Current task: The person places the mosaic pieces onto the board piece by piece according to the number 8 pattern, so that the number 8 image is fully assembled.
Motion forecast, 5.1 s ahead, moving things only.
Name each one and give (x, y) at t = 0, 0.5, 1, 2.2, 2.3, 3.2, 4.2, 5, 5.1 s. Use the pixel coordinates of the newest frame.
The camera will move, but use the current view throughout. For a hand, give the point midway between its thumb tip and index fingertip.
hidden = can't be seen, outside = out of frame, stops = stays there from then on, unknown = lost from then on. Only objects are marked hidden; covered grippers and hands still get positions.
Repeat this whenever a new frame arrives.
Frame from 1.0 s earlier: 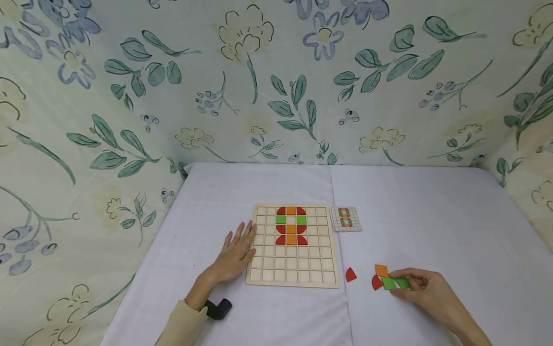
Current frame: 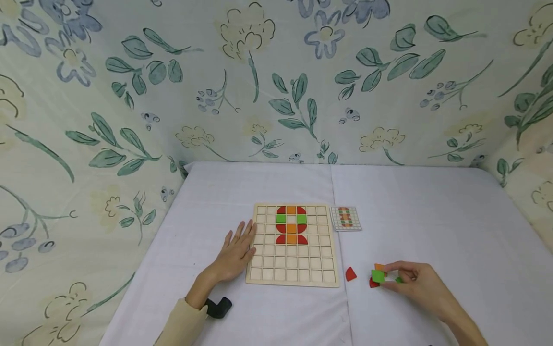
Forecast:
green square tile: (378, 276) (340, 260) (306, 249) (280, 250) stops
right hand: (386, 280) (348, 263) (312, 252) (286, 253) (286, 253) (286, 253) (330, 243) (411, 272) (412, 277)

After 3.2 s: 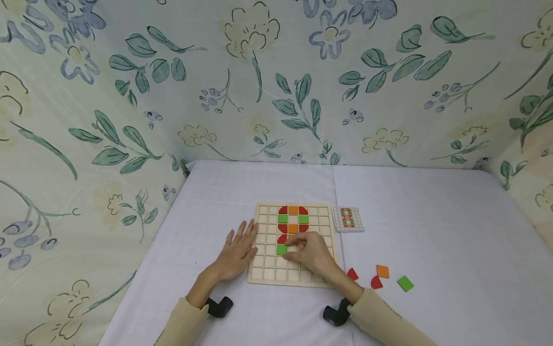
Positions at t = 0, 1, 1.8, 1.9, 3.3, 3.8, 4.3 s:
right hand: (287, 253) (332, 244) (413, 274) (414, 279) (411, 282) (405, 278) (394, 275)

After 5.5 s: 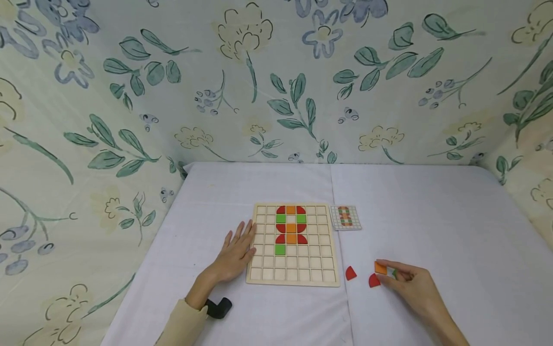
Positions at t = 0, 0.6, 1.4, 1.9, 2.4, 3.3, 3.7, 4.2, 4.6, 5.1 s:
red quarter-circle tile: (374, 281) (374, 281) (372, 279) (371, 278) (371, 277) (370, 274) (358, 267) (325, 259) (300, 257) (282, 261)
right hand: (383, 271) (378, 280) (374, 280) (376, 280) (374, 281) (374, 277) (361, 269) (327, 262) (301, 262) (283, 265)

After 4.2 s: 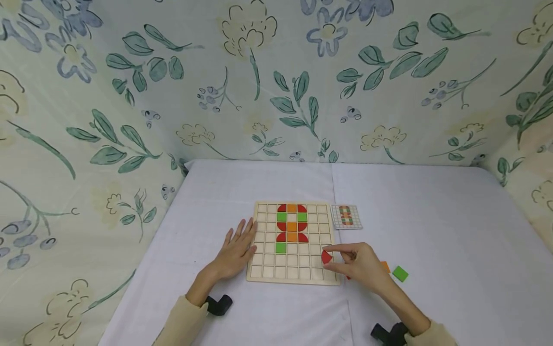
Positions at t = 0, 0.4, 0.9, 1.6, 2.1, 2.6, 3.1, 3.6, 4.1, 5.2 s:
red quarter-circle tile: (326, 258) (301, 255) (283, 259) stops
right hand: (328, 261) (302, 260) (284, 263) (283, 265) (283, 262) (284, 263) (285, 262) (285, 262) (286, 260) (369, 257)

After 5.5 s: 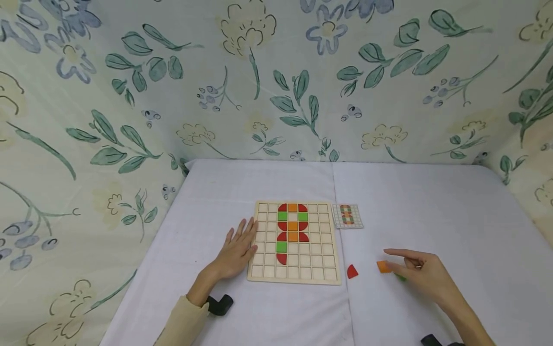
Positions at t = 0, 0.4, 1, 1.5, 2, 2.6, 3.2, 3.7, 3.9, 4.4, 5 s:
orange square tile: (384, 266) (384, 266) (385, 266) (383, 267) (378, 262) (359, 258) (319, 256) (297, 261) stops
right hand: (390, 260) (397, 266) (390, 270) (390, 270) (387, 266) (367, 263) (325, 260) (302, 265) stops

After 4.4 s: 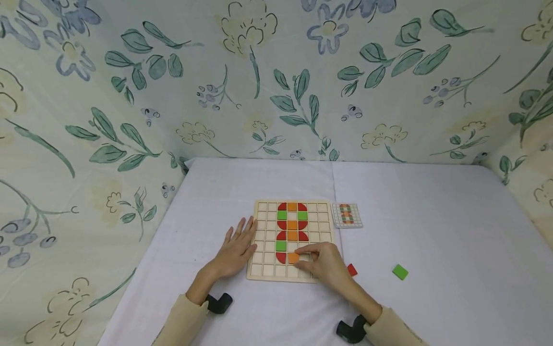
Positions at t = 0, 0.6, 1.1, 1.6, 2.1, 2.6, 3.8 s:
right hand: (299, 262) (299, 262) (298, 262) (304, 260) (339, 260) (357, 269) (364, 271)

